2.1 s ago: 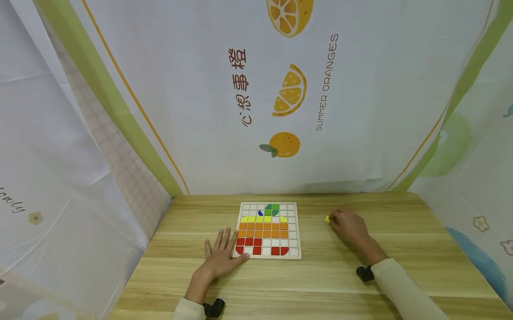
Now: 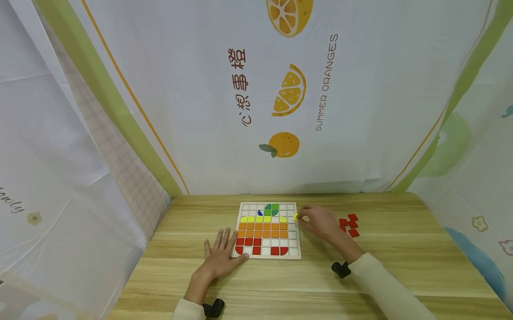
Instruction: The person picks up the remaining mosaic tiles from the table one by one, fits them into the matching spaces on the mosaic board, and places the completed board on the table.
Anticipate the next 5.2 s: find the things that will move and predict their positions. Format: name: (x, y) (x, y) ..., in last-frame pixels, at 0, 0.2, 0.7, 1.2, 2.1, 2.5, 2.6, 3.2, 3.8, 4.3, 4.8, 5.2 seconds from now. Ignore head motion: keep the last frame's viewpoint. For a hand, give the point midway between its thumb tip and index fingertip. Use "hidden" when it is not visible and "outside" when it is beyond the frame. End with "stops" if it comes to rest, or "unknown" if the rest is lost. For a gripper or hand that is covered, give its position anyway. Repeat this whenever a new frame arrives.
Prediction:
yellow square tile: (296, 216) (291, 216) (282, 217) (276, 217) stops
right hand: (295, 222) (290, 223) (281, 223) (274, 221) (273, 222) (274, 224) (275, 224) (291, 224) (312, 223) (328, 223) (339, 231) (339, 236)

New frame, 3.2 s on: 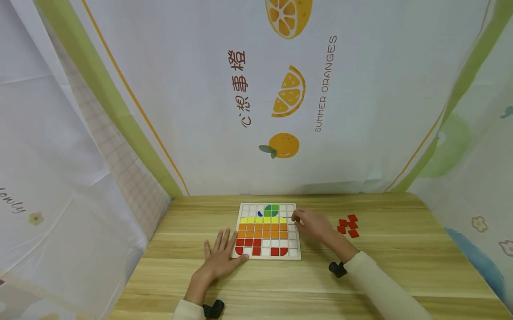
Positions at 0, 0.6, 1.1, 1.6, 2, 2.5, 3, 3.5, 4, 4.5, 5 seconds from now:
red square tile: (341, 229) (341, 229) (341, 229) (341, 229) (342, 230) (341, 232) (341, 232) (338, 232) (327, 231) (311, 231) (294, 231)
right hand: (291, 225) (312, 224) (328, 223) (339, 231) (339, 237) (340, 238) (339, 238) (337, 238) (326, 237) (310, 237) (293, 238)

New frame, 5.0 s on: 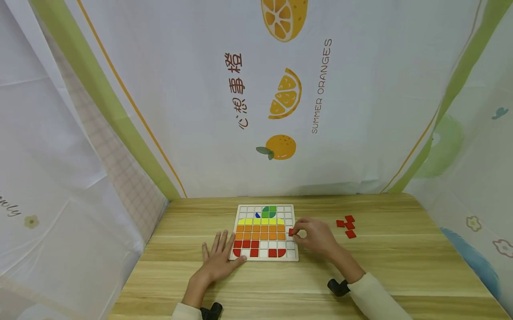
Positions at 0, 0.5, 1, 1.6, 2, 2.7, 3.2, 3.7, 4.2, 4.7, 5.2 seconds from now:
red square tile: (292, 232) (277, 236) (269, 240) (263, 244) stops
right hand: (291, 239) (275, 242) (266, 245) (260, 248) (261, 248) (269, 245) (287, 238) (312, 234) (334, 234) (347, 234) (351, 240)

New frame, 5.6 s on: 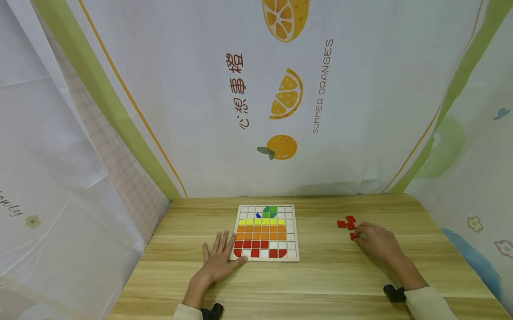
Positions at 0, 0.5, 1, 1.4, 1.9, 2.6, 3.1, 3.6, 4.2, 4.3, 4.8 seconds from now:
red square tile: (354, 236) (353, 236) (351, 236) (347, 236) (334, 236) (314, 234) (299, 237) (284, 239) (276, 243) stops
right hand: (351, 242) (351, 242) (350, 243) (345, 242) (333, 242) (313, 240) (297, 242) (283, 245) (273, 249) stops

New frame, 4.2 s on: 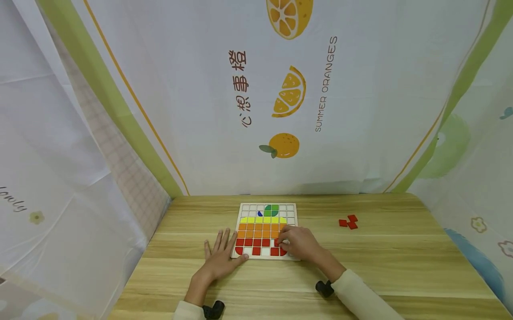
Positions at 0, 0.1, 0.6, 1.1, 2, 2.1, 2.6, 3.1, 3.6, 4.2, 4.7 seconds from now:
right hand: (275, 247) (274, 248) (272, 248) (275, 247) (307, 232) (312, 230) (329, 224) (338, 224) stops

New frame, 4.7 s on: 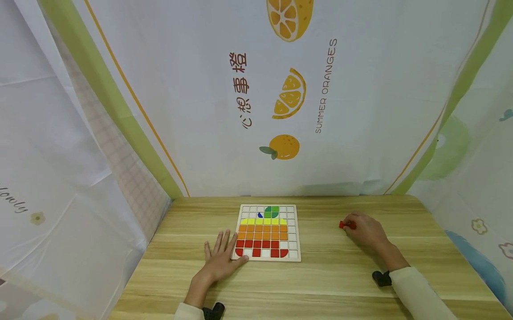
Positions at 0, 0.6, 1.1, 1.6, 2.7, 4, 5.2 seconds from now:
red square tile: (342, 225) (337, 226) (330, 227) (318, 230) (293, 237) (283, 245) (284, 244)
right hand: (341, 228) (334, 230) (329, 232) (317, 235) (291, 242) (282, 249) (309, 235)

